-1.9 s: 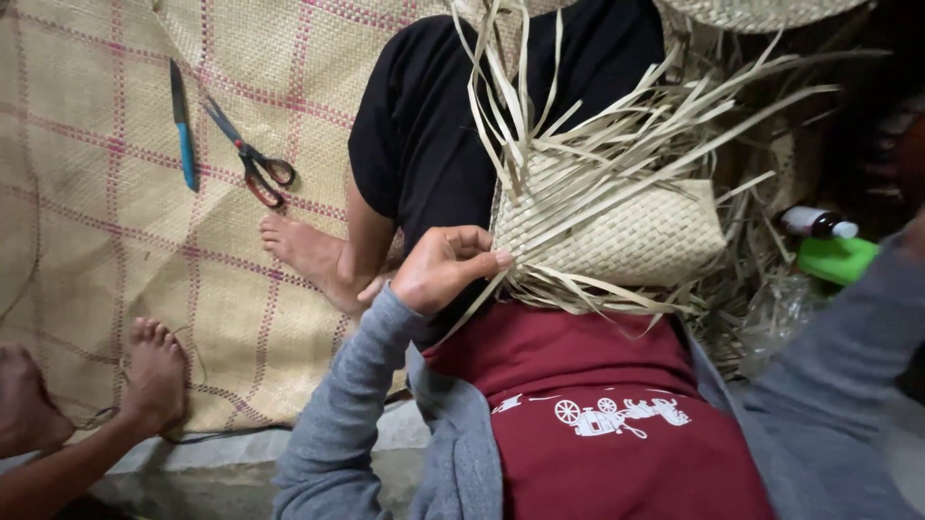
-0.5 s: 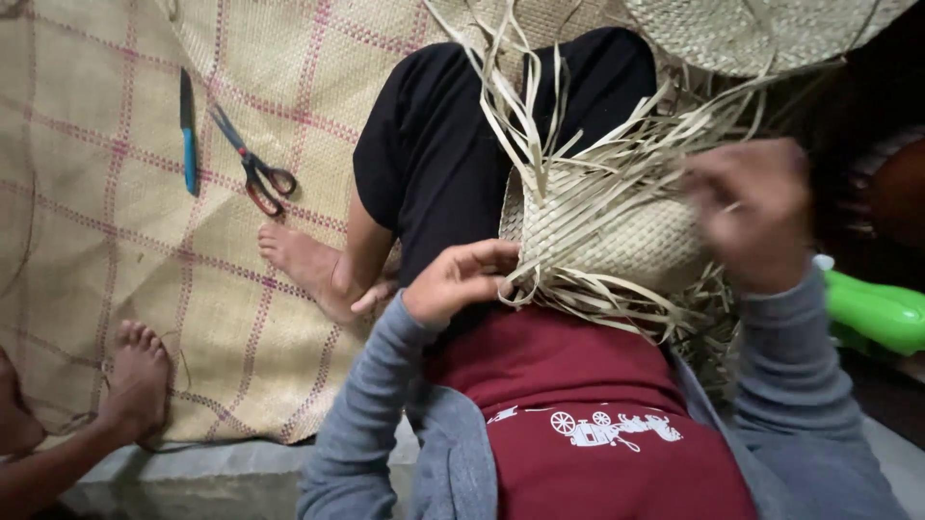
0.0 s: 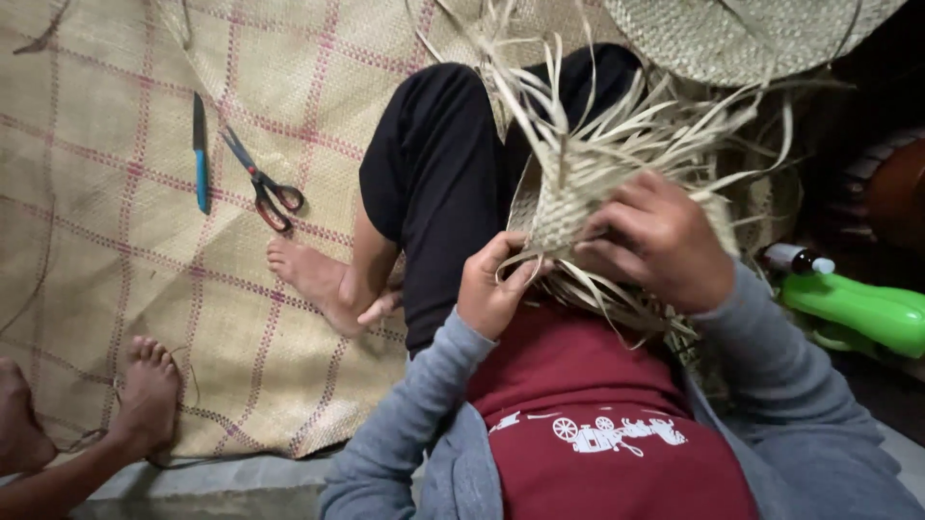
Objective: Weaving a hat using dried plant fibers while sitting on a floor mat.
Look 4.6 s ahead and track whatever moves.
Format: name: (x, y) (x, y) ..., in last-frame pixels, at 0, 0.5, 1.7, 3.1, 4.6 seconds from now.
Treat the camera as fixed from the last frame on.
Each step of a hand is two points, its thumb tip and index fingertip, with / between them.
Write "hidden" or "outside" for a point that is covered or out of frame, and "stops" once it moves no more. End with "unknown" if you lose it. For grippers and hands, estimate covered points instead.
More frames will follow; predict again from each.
right hand: (585, 243)/(591, 232) (596, 231)/(603, 221) (612, 228)/(628, 214) (579, 237)/(592, 228) (582, 235)/(594, 231)

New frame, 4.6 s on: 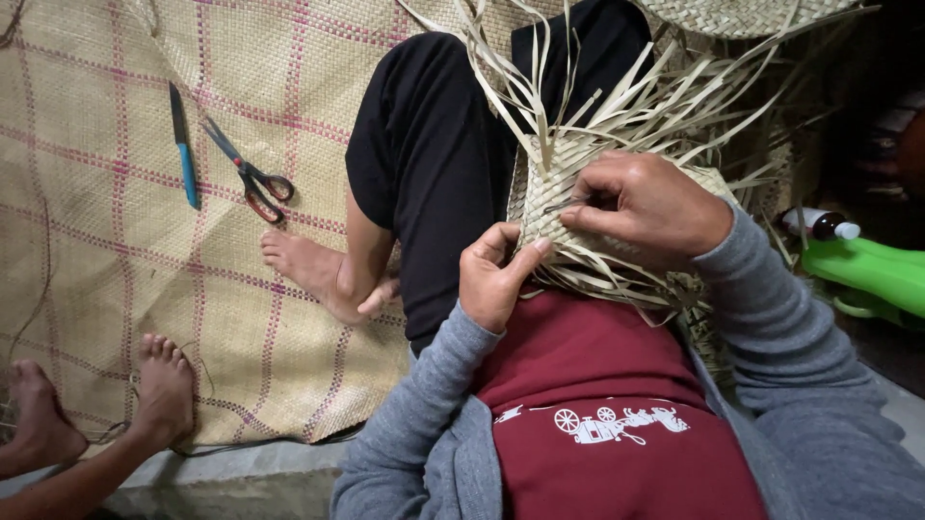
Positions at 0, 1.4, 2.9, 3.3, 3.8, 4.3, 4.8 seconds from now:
partly woven straw hat: (604, 202) (608, 222) (611, 221) (613, 221) (613, 220) stops
wooden-handled weaving needle: (596, 201) (573, 205) (569, 205) (568, 205) (567, 204) (566, 199) (570, 195)
left hand: (551, 246)/(542, 239) (541, 211)/(540, 216) (541, 213)/(539, 220) (529, 209)/(536, 219) (518, 204)/(534, 217) (528, 208)/(533, 227) (529, 212)/(537, 225)

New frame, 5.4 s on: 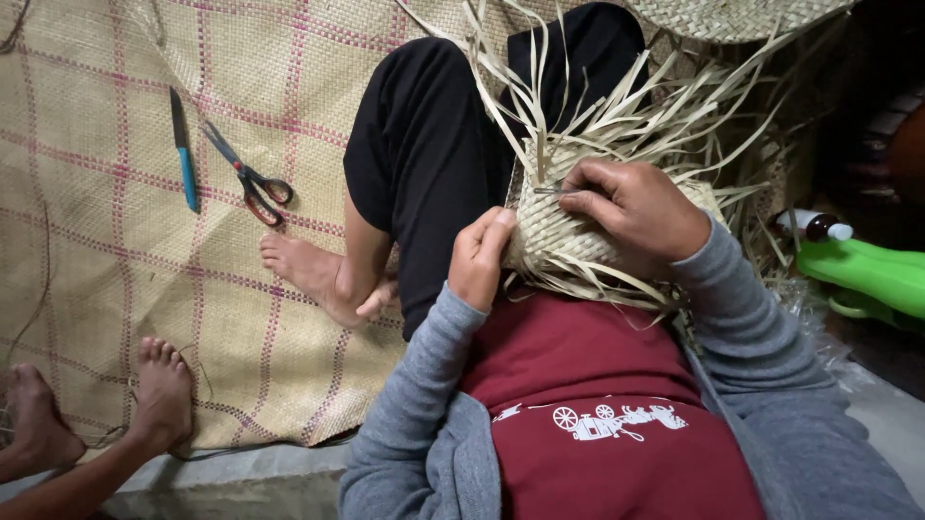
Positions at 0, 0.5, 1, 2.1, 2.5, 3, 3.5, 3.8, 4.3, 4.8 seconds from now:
wooden-handled weaving needle: (564, 191) (564, 194) (584, 205) (590, 195) (651, 198) (648, 206) (636, 205) stops
left hand: (510, 219)/(521, 239) (528, 231)/(528, 240) (517, 238)/(524, 250) (527, 247)/(530, 223) (531, 245)/(530, 227) (520, 236)/(527, 231) (520, 235)/(529, 231) (519, 238)/(528, 232) (529, 260)/(534, 224) (532, 258)/(533, 222)
right hand: (566, 204)/(570, 201) (560, 212)/(568, 203) (561, 227)/(570, 213) (560, 216)/(571, 196) (583, 206)/(575, 196) (587, 226)/(583, 224) (574, 229)/(572, 230) (575, 235)/(571, 235) (590, 240)/(575, 230) (573, 236)/(573, 231)

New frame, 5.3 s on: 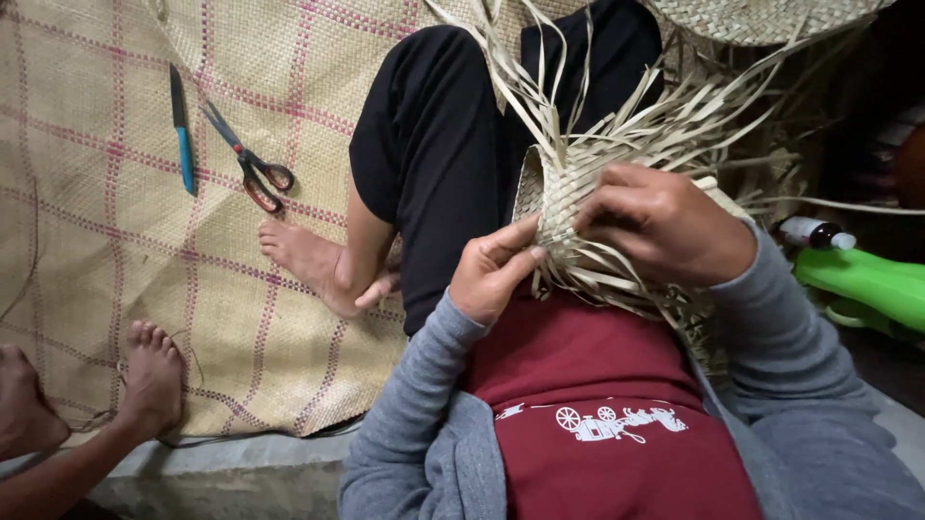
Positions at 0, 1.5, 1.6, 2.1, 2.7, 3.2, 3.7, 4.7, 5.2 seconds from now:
partly woven straw hat: (611, 217) (616, 236) (625, 246) stops
wooden-handled weaving needle: (643, 204) (633, 242) (636, 244) (650, 256) stops
long dried fiber strip: hidden hidden hidden (903, 306) (646, 429) (624, 415) (544, 334) (415, 302) (467, 311)
left hand: (550, 253)/(548, 209) (561, 270)/(571, 268) (566, 271)/(569, 271) (593, 318)/(588, 321) (503, 312)/(540, 265) (601, 313)/(631, 260) (498, 409)/(513, 339) (186, 383)/(185, 366) (212, 369)/(174, 341)
right hand: (585, 231)/(588, 224) (578, 252)/(582, 237) (583, 281)/(575, 252) outside outside (618, 243)/(614, 259) (698, 174)/(673, 194) (698, 222)/(699, 242) (664, 242)/(665, 270)

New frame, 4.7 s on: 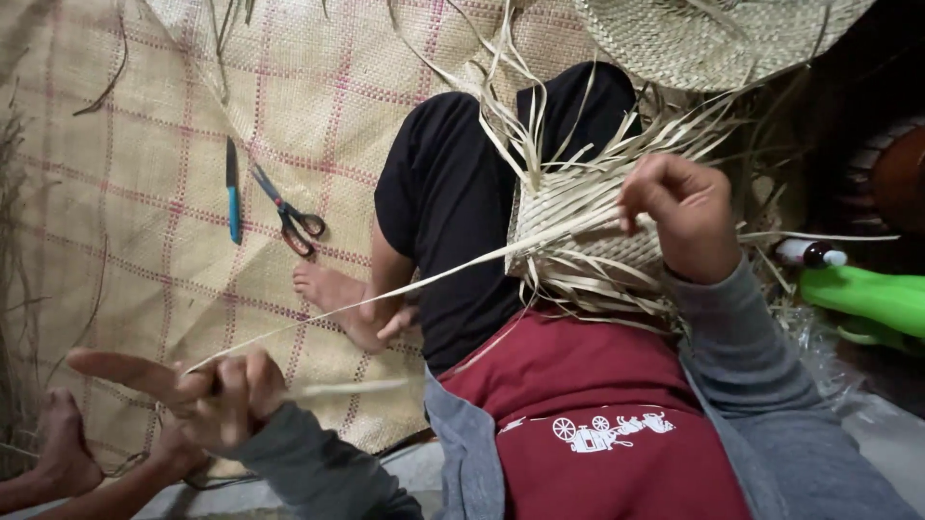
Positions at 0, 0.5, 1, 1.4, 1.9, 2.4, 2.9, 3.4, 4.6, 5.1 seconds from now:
wooden-handled weaving needle: (585, 225) (585, 225) (585, 225) (563, 223) (554, 226) (554, 227) (558, 230) (563, 231) (568, 233) (570, 234)
long dried fiber strip: (397, 292) (432, 281) (404, 300) (388, 315) (388, 322) (389, 331) stops
left hand: (201, 388)/(201, 374) (201, 324)/(168, 295) (512, 257)/(515, 254) (485, 263)/(482, 260) (482, 261)/(484, 261) (485, 254)/(485, 251) (491, 251)/(489, 249) (494, 254)/(482, 240) (492, 257)/(489, 251) (498, 258)/(492, 253)
right hand: (628, 182)/(632, 200) (598, 202)/(604, 228) (548, 221)/(556, 244) (539, 229)/(543, 216) (540, 226)/(536, 225) stops

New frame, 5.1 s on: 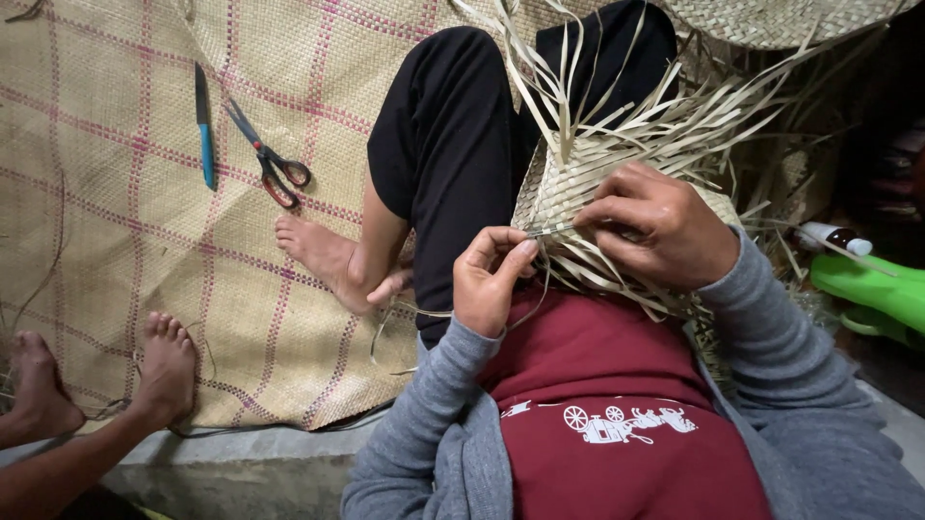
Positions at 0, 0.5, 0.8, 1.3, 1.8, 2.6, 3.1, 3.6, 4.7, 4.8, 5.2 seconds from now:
partly woven straw hat: (614, 202) (613, 204) (614, 204) (616, 202) (617, 197) (642, 226) (664, 238) stops
black and red scissors: (266, 155) (266, 155) (266, 155) (266, 155) (266, 155) (276, 150) (257, 134) (263, 133) (599, 295) (546, 278) (503, 305)
wooden-handled weaving needle: (596, 217) (598, 219) (598, 218) (600, 218) (600, 195) (624, 228) (668, 216) stops
long dried fiber strip: (408, 309) (409, 311) (409, 308) (411, 309) (488, 354) (493, 339) stops
left hand: (534, 245)/(527, 238) (535, 242)/(516, 240) (540, 247)/(521, 218) (535, 250)/(526, 227) (492, 270)/(483, 238) (323, 160)/(299, 164) (306, 150)/(276, 145) (268, 140)/(262, 146) (471, 217)/(463, 184) (469, 217)/(438, 184) (454, 225)/(416, 189)
right hand: (595, 226)/(583, 221) (593, 231)/(580, 227) (592, 227)/(583, 222) (596, 227)/(585, 221) (612, 212)/(596, 203) (643, 250)/(621, 243) unknown

